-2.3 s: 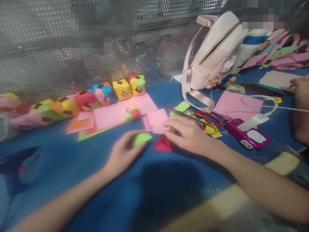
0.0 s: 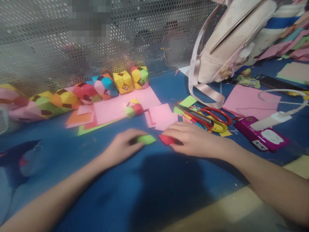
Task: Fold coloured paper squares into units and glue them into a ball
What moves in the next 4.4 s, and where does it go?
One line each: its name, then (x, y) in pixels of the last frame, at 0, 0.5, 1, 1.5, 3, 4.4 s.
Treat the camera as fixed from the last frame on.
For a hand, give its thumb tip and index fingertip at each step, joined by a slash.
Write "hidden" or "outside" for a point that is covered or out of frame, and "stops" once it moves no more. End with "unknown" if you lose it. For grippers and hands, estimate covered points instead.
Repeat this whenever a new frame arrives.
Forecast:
green folded paper unit: (146, 139) (142, 130) (136, 124) (138, 131) hidden (137, 131)
red folded paper unit: (167, 139) (165, 135) (143, 163) stops
small pink paper square: (163, 117) (163, 117) (163, 117) (163, 117) (162, 132) (167, 146)
left hand: (144, 143)/(148, 136) (140, 134)/(142, 126) (138, 129)/(136, 123) (138, 132)/(140, 126) (146, 129)/(145, 117) (153, 143)/(154, 144)
right hand: (172, 143)/(164, 140) (170, 140)/(159, 132) (148, 175)/(141, 159) (166, 128)/(168, 126) (163, 131)/(162, 126) (174, 139)/(158, 129)

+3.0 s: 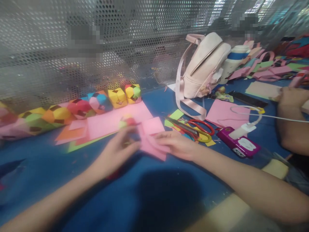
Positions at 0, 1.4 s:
small pink paper square: (154, 146) (160, 159)
left hand: (139, 143)/(139, 131) (146, 156)/(147, 158)
right hand: (155, 144)/(154, 140) (166, 152)/(151, 142)

